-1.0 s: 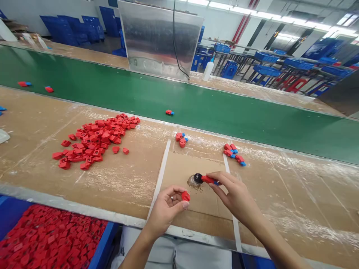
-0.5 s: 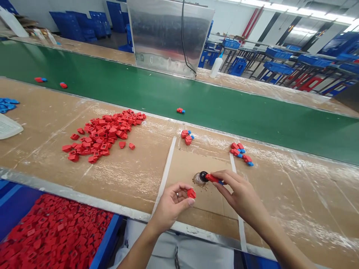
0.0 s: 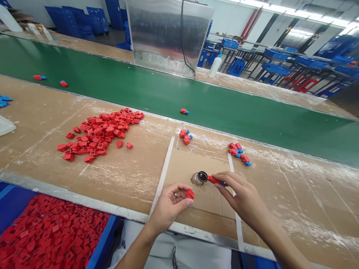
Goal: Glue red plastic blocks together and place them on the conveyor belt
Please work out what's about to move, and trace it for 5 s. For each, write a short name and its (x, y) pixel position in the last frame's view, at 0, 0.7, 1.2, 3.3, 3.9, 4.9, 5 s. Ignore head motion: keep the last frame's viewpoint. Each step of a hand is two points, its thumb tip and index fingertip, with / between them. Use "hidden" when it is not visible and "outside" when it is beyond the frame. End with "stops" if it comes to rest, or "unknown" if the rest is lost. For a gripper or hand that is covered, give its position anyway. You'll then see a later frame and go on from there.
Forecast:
red block assembly with blue tip: (216, 180) (202, 196) (195, 199) hidden hidden hidden hidden
red plastic block: (130, 145) (130, 145) (130, 145) (155, 164) (183, 186) (190, 205) (191, 206)
red block assembly with blue tip: (184, 111) (184, 111) (184, 111) (215, 123) (238, 172) (212, 177) (212, 177)
left hand: (193, 201)/(192, 191) (195, 202)/(194, 192) (194, 203)/(197, 198) (158, 167)/(159, 171) (187, 191)/(185, 180) (194, 210)/(196, 199) (194, 210)/(196, 199)
right hand: (219, 183)/(213, 179) (206, 201)/(200, 194) (201, 202)/(194, 201) (211, 119)/(213, 120) (239, 175)/(234, 167) (213, 180)/(208, 176) (213, 180)/(208, 176)

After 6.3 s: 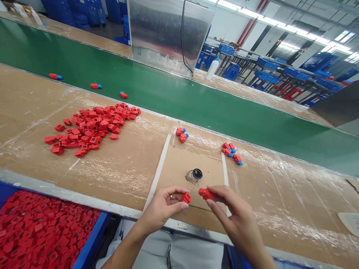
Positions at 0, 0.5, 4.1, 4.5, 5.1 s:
red block assembly with blue tip: (207, 194) (197, 200) hidden hidden hidden
red plastic block: (113, 137) (113, 137) (154, 175) (178, 186) (178, 188)
red block assembly with blue tip: (123, 95) (123, 95) (215, 115) (235, 169) (226, 169)
left hand: (189, 205)/(189, 194) (191, 210)/(192, 199) (159, 178)/(156, 170) (181, 189)/(179, 180) (182, 193)/(179, 183)
right hand: (210, 198)/(207, 190) (199, 205)/(195, 198) (215, 137)/(212, 136) (233, 172)/(220, 172) (217, 172)/(210, 165)

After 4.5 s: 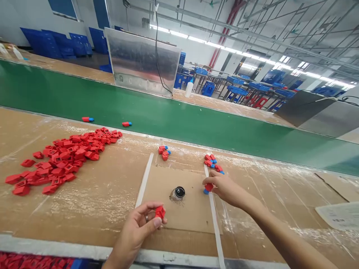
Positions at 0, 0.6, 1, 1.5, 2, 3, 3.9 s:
red plastic block: (160, 213) (160, 214) (162, 217) (164, 218) (165, 221) (166, 221) (168, 223)
red block assembly with blue tip: (208, 188) (200, 187) (204, 187) (197, 192) (189, 196) (189, 195) (176, 221)
left hand: (161, 217)/(162, 206) (164, 221)/(162, 208) (165, 224)/(163, 212) (167, 225)/(164, 213) (167, 228)/(166, 215) (168, 229)/(168, 217) (170, 230)/(172, 217)
right hand: (216, 187)/(205, 188) (202, 189)/(195, 182) (203, 186)/(199, 182) (199, 193)/(194, 189) (191, 197)/(186, 193) (192, 197)/(187, 192) (179, 226)/(174, 218)

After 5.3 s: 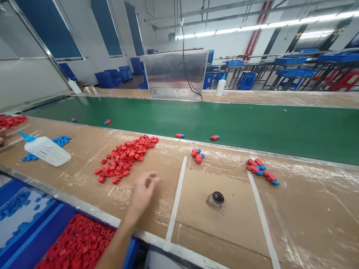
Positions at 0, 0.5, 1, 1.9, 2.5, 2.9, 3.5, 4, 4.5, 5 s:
red plastic block: hidden hidden (160, 176) (163, 193) (197, 207) (205, 219) (207, 220) (206, 221) (207, 220) (209, 222)
red block assembly with blue tip: (214, 137) (214, 137) (224, 139) (279, 224) (244, 201) (233, 200) (230, 200) (229, 201) (231, 202) (224, 221)
left hand: (157, 180)/(160, 175) (145, 157)/(144, 161) (159, 173)/(159, 174) (164, 190)/(168, 190) (204, 213)/(202, 198) (209, 225)/(209, 211) (210, 227)/(209, 215) (210, 227)/(210, 215) (210, 227)/(210, 214) (213, 230)/(212, 217)

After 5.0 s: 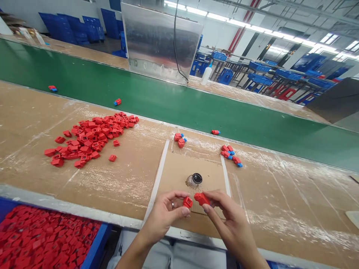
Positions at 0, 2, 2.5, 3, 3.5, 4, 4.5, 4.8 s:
red plastic block: (113, 158) (110, 156) (122, 162) (136, 168) (183, 191) (174, 191) stops
red block assembly with blue tip: (215, 132) (215, 132) (215, 132) (256, 125) (245, 177) (213, 180) (208, 179) (206, 180)
left hand: (191, 209)/(190, 198) (112, 157)/(109, 154) unknown

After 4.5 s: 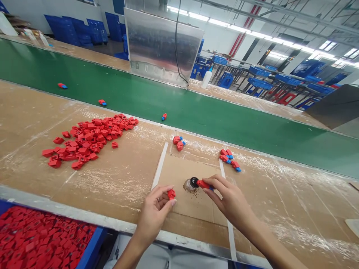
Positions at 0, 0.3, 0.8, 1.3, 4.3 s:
red plastic block: (171, 194) (172, 194) (174, 198) (180, 205) hidden
red block assembly with blue tip: (205, 185) (203, 185) (208, 188) (189, 203) hidden
red block assembly with blue tip: (164, 117) (164, 117) (164, 117) (164, 117) (205, 127)
left hand: (174, 198)/(175, 188) (175, 198)/(176, 187) (178, 206)/(179, 192) (183, 212)/(184, 200) unknown
right hand: (206, 187)/(202, 183) (205, 187)/(201, 184) (211, 190)/(206, 185) (195, 207)/(190, 200) (201, 126)/(203, 129)

